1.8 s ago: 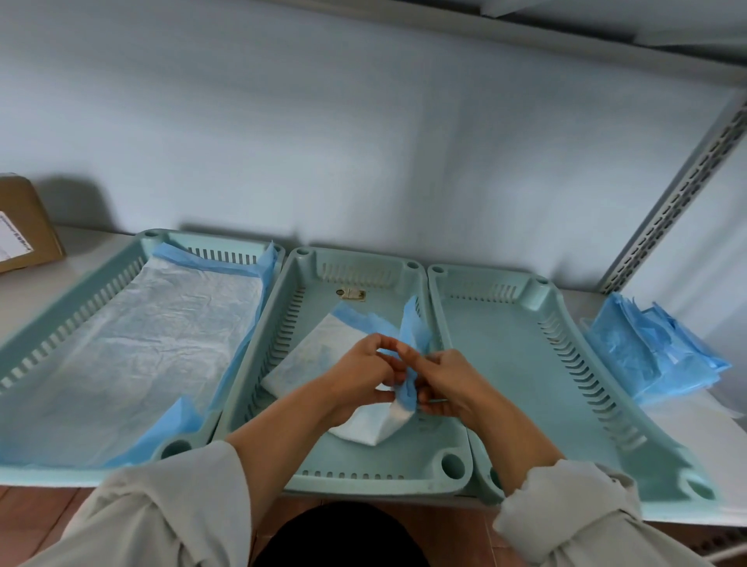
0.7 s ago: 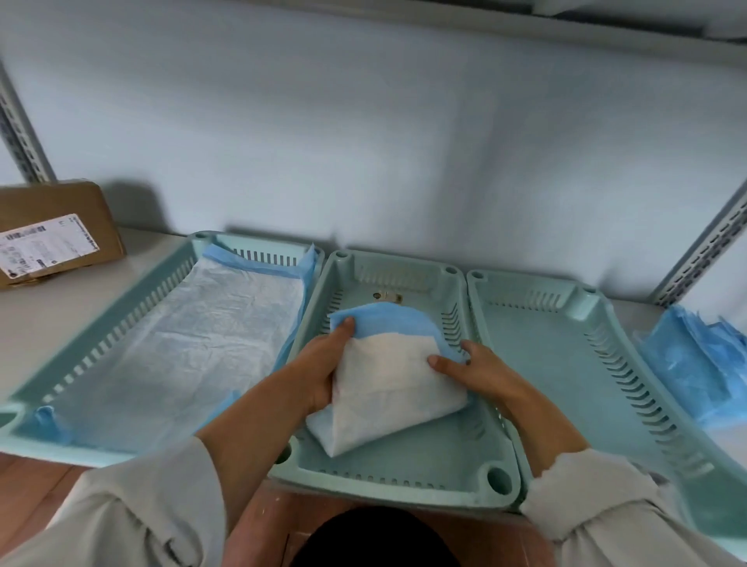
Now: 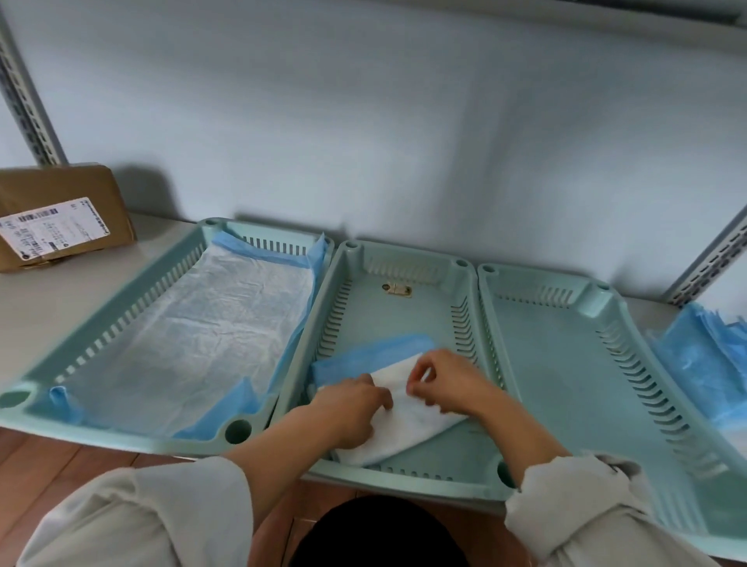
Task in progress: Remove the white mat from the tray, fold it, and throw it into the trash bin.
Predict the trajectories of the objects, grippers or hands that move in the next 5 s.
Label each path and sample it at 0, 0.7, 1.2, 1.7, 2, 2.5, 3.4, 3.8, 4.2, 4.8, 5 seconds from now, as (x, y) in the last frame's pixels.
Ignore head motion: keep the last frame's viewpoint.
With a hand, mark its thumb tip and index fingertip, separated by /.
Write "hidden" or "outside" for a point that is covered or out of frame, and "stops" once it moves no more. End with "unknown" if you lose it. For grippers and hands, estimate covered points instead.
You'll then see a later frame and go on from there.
white mat with blue edges: (391, 397) (404, 369) (362, 391) (378, 402) (379, 400) (396, 375) (402, 526) outside outside outside outside
left hand: (369, 413)/(394, 395) (387, 416)/(391, 366) (334, 317)/(338, 293) (374, 414)/(374, 359) (374, 435)/(368, 360) (389, 347)/(391, 328) (407, 480)/(418, 442) outside outside outside/(365, 566) (348, 559)/(368, 543)
right hand: (410, 387)/(407, 385) (452, 363)/(464, 351) (366, 440)/(348, 389) (394, 405)/(383, 397) (397, 418)/(418, 393) (422, 347)/(412, 327) (429, 468)/(428, 461) outside outside outside (387, 566)/outside

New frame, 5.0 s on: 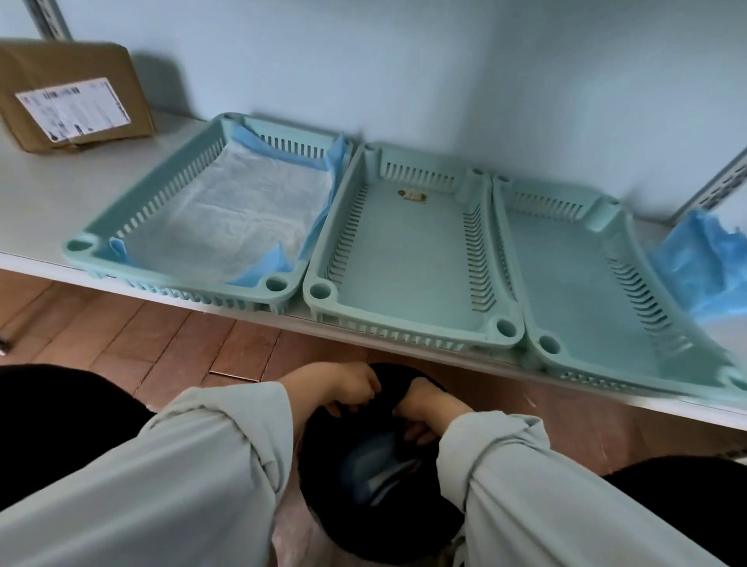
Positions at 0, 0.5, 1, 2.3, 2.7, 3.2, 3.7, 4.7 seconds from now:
white mat with blue edges: (239, 210) (239, 210) (239, 210) (250, 221) (253, 221) (243, 223) (242, 219) (232, 136)
left hand: (366, 394)/(381, 389) (372, 358)/(398, 354) (374, 310)/(393, 305) (200, 213)/(200, 203) (196, 199)/(183, 191) (223, 175)/(216, 179) (202, 141)/(195, 143) (132, 65)/(127, 56)
right hand: (395, 409)/(402, 412) (403, 396)/(417, 401) (436, 334)/(439, 337) (296, 212)/(296, 209) (292, 214)/(292, 211) (285, 195)/(293, 198) (309, 189)/(303, 183) (313, 102)/(297, 109)

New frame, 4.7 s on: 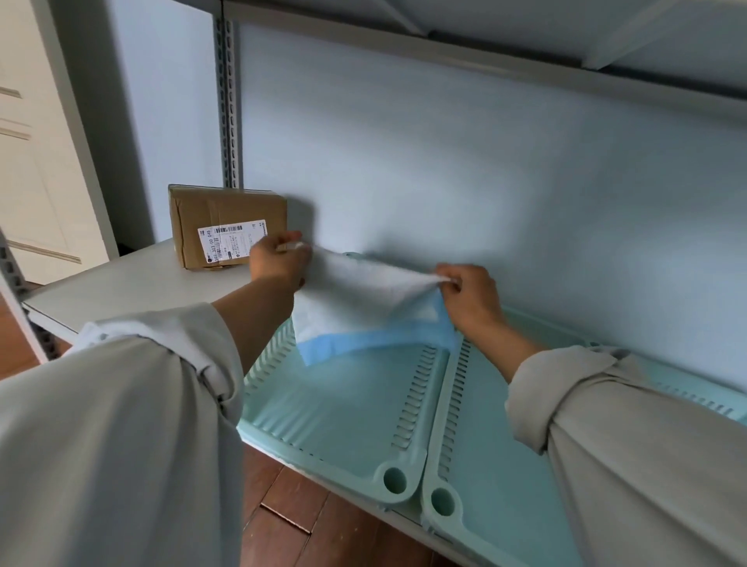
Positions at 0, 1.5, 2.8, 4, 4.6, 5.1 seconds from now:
white mat with blue edges: (368, 304) (413, 362) (405, 376) (399, 388) (397, 376) (388, 384)
left hand: (307, 244)/(302, 234) (355, 400)/(355, 391) (349, 403)/(354, 352) (379, 403)/(403, 401) (412, 450)/(433, 409) (412, 421)/(436, 376)
right hand: (449, 285)/(431, 287) (381, 424)/(382, 406) (447, 401)/(435, 374) (430, 439)/(425, 437) (454, 367)/(459, 355) (461, 371)/(466, 358)

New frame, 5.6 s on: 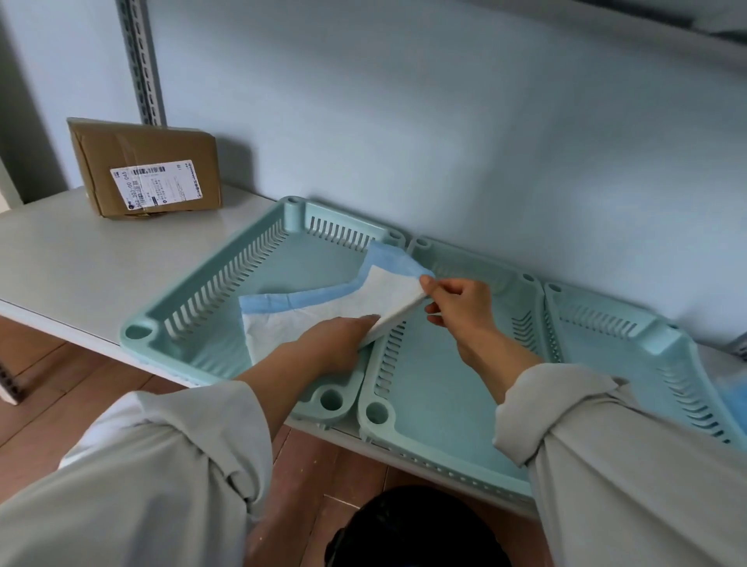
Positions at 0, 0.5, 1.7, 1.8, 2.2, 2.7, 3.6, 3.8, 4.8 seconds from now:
white mat with blue edges: (344, 306) (359, 309) (384, 334) (382, 324) (382, 333) (380, 311) (412, 319) (398, 335) (377, 333)
left hand: (362, 347)/(385, 318) (354, 351)/(375, 317) (363, 326)/(377, 309) (341, 306)/(345, 284) (338, 310)/(311, 304) (369, 297)/(344, 319) (394, 291)/(393, 301) (352, 270)/(333, 265) (326, 322)/(344, 307)
right hand: (421, 278)/(421, 290) (442, 284)/(447, 308) (420, 333)/(410, 308) (434, 330)/(419, 312) (423, 305)/(422, 300) (419, 294)/(411, 276) (479, 288)/(472, 274) (476, 306)/(475, 297) (420, 333)/(432, 338)

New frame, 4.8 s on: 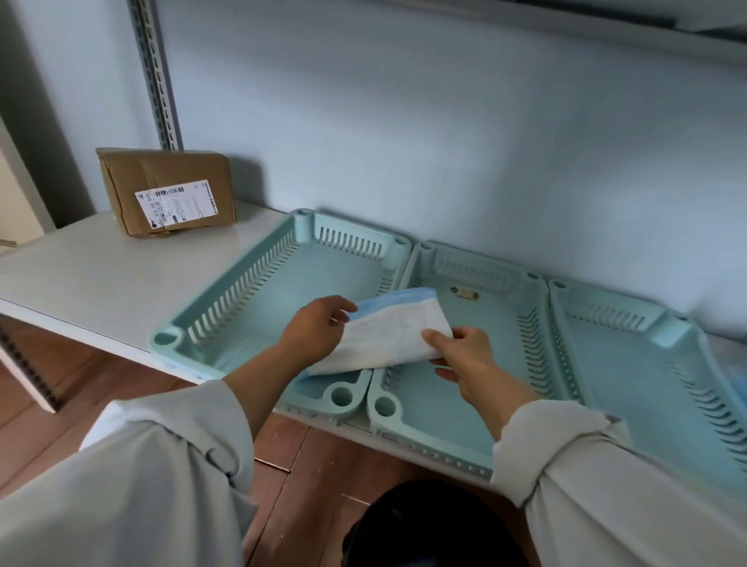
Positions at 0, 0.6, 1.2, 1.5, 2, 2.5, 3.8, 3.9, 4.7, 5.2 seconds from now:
white mat with blue edges: (383, 333) (393, 260) (377, 298) (363, 299) (382, 253) (380, 324) (440, 375) (454, 386) (509, 555) outside
left hand: (334, 325)/(351, 310) (400, 315)/(396, 300) (371, 293)/(376, 299) (358, 277)/(365, 278) (343, 265)/(347, 273) (356, 330)/(347, 343) (439, 331)/(436, 321) (448, 333)/(446, 328) (454, 497)/(474, 472) outside/(422, 537)
right hand: (423, 332)/(435, 336) (400, 255)/(394, 270) (402, 280)/(416, 293) (393, 283)/(401, 291) (411, 250)/(418, 238) (401, 306)/(431, 295) (439, 361)/(461, 363) (452, 372)/(463, 367) (523, 523)/(520, 515) (467, 561)/(455, 559)

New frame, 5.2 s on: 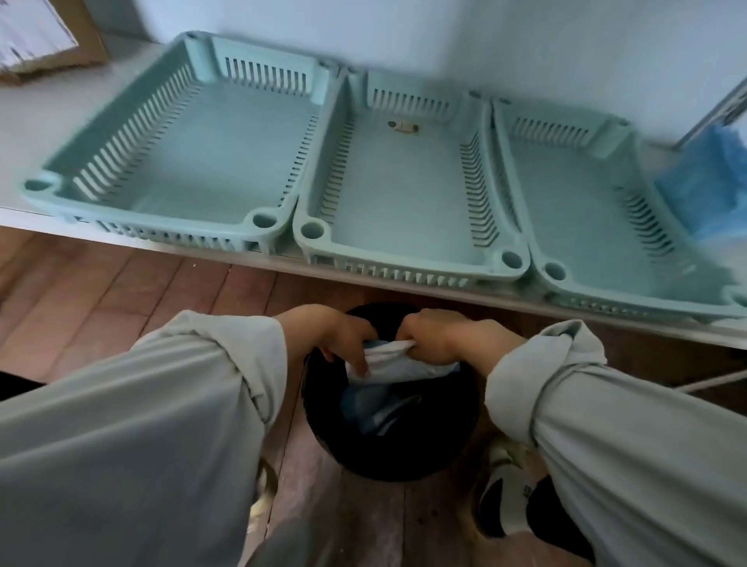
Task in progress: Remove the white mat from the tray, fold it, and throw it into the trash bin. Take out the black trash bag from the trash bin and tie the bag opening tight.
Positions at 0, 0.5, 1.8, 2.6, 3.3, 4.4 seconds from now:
white mat with blue edges: (399, 361) (378, 391) (381, 411) stops
black trash bag: (391, 403) (391, 403) (410, 404) (400, 395) (395, 401) (395, 413)
left hand: (366, 373)/(373, 344) (360, 361)/(377, 358) (409, 335)/(415, 321) (338, 321)/(340, 318) (343, 312)/(334, 319) (354, 343)/(351, 326)
right hand: (408, 348)/(399, 351) (398, 370)/(392, 369) (452, 359)/(439, 340) (463, 342)/(464, 333) (448, 330)/(446, 327) (417, 354)/(426, 358)

